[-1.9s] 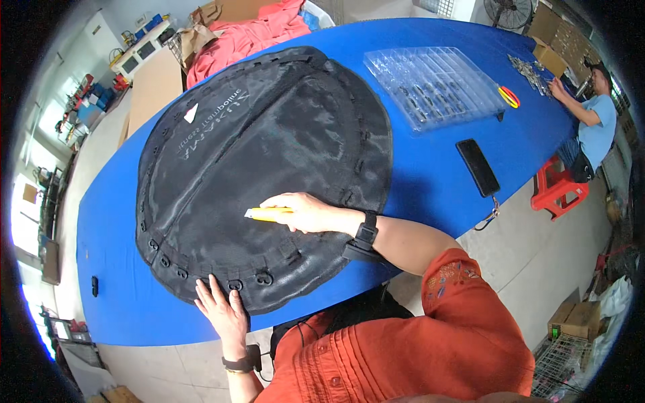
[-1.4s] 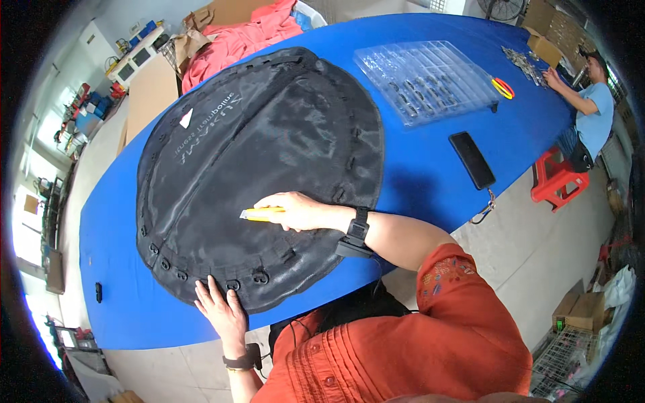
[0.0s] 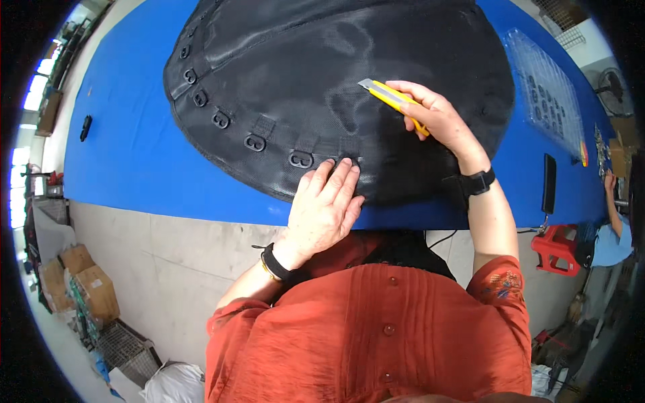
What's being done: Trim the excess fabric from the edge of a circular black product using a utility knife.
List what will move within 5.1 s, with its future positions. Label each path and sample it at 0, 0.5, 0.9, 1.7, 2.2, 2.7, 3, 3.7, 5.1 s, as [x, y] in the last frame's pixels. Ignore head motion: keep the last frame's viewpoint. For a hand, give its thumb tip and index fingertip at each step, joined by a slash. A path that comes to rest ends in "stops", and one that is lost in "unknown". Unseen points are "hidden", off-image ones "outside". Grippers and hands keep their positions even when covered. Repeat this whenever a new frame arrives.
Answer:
yellow utility knife: [395, 102] [393, 112] [390, 143] [389, 155] stops
left hand: [355, 201]/[357, 168] [352, 202]/[352, 176] stops
right hand: [398, 104]/[387, 86] [404, 120]/[387, 101] [401, 150]/[382, 132] [401, 161]/[380, 147] [400, 163]/[375, 148] [394, 166]/[376, 151] [394, 163]/[374, 147] stops

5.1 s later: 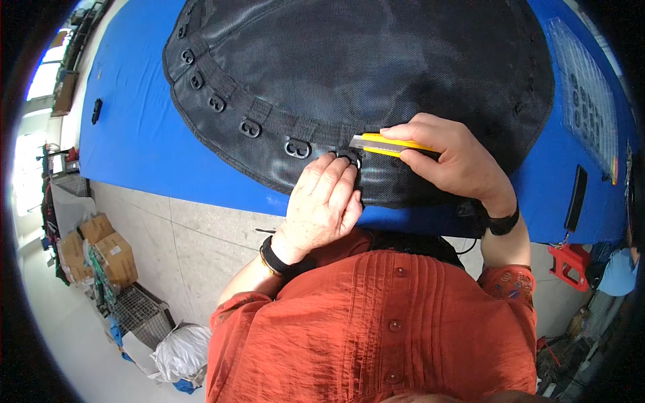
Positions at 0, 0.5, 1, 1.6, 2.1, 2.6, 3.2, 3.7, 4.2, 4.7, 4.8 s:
yellow utility knife: [397, 147] [389, 140] [393, 147] [392, 147] [394, 148] [397, 144] [391, 146] [392, 149] [392, 150] [393, 148] [393, 127]
right hand: [403, 155]/[388, 135] [398, 151]/[380, 129] [400, 159]/[383, 138] [399, 158]/[383, 138] [402, 158]/[384, 139] [408, 153]/[388, 133] [401, 156]/[379, 135] [400, 159]/[379, 139] [400, 160]/[381, 141] [402, 157]/[383, 138] [404, 139]/[388, 114]

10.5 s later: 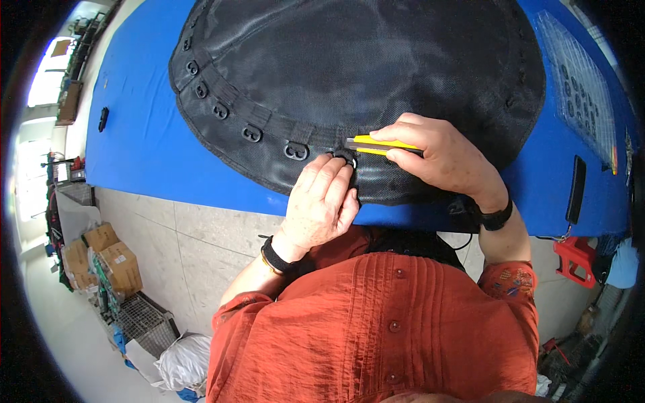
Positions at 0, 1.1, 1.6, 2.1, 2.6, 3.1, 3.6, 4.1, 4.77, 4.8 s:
yellow utility knife: [386, 146] [408, 98] [414, 94] [423, 96] [425, 99] [429, 103] [409, 99] [403, 99] stops
left hand: [350, 190]/[351, 165] outside/[379, 379] outside outside/[443, 382] [457, 387]/[470, 363] [460, 382]/[469, 364] [380, 364]/[391, 372] [305, 166]/[306, 157] [310, 164]/[312, 156] [310, 164]/[312, 156]
right hand: [392, 154]/[377, 140] [404, 100]/[397, 84] [413, 97]/[408, 81] [423, 98]/[415, 83] [425, 103]/[418, 88] [430, 107]/[422, 91] [409, 104]/[402, 88] [398, 101]/[388, 87] [400, 97]/[392, 83] [400, 97]/[392, 82]

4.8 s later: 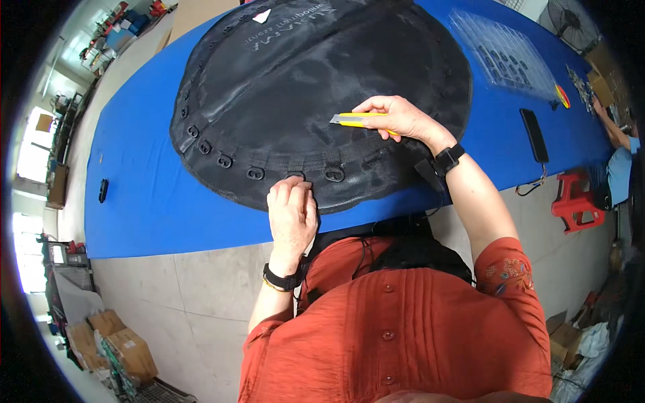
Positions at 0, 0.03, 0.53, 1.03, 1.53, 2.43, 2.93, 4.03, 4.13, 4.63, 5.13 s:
yellow utility knife: [366, 121] [365, 120] [363, 121] [362, 121] [365, 120] [359, 129] [359, 146] [355, 155] stops
left hand: [307, 193]/[307, 185] [307, 193]/[307, 184] [303, 195]/[305, 184] [305, 197]/[305, 185] [308, 197]/[308, 185] [347, 206]/[341, 179] [343, 210]/[339, 188] stops
right hand: [362, 122]/[353, 114] [362, 122]/[353, 114] [360, 122]/[350, 115] [360, 121]/[351, 115] [362, 121]/[353, 114] [364, 133]/[351, 126] [367, 151]/[351, 140] [366, 161]/[349, 150] stops

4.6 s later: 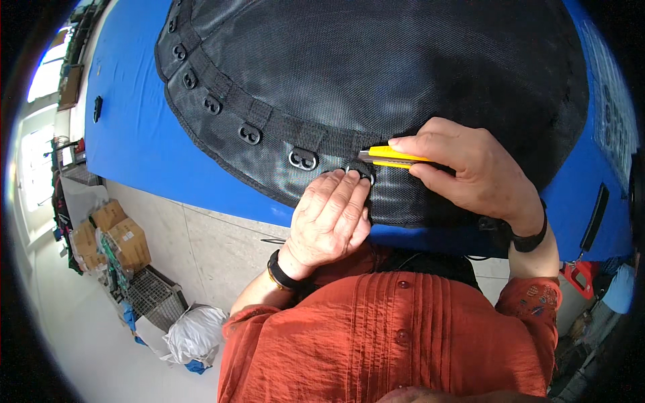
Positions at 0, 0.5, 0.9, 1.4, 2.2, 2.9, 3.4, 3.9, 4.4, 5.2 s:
yellow utility knife: [405, 158] [404, 158] [409, 158] [402, 159] [405, 158] [415, 158] [409, 159] [405, 156] [405, 153] [416, 148]
left hand: [361, 207]/[365, 180] [361, 207]/[365, 180] [361, 206]/[365, 179] [362, 206]/[366, 179] [360, 205]/[364, 178] [358, 199]/[363, 176] [356, 199]/[360, 177] [359, 198]/[360, 175] [378, 215]/[360, 175] [381, 219]/[357, 174]
right hand: [415, 171]/[398, 149] [415, 171]/[397, 148] [419, 169]/[403, 147] [413, 171]/[392, 145] [414, 169]/[396, 148] [424, 165]/[408, 145] [416, 169]/[401, 146] [411, 167]/[396, 144] [409, 166]/[394, 137] [419, 163]/[405, 134]

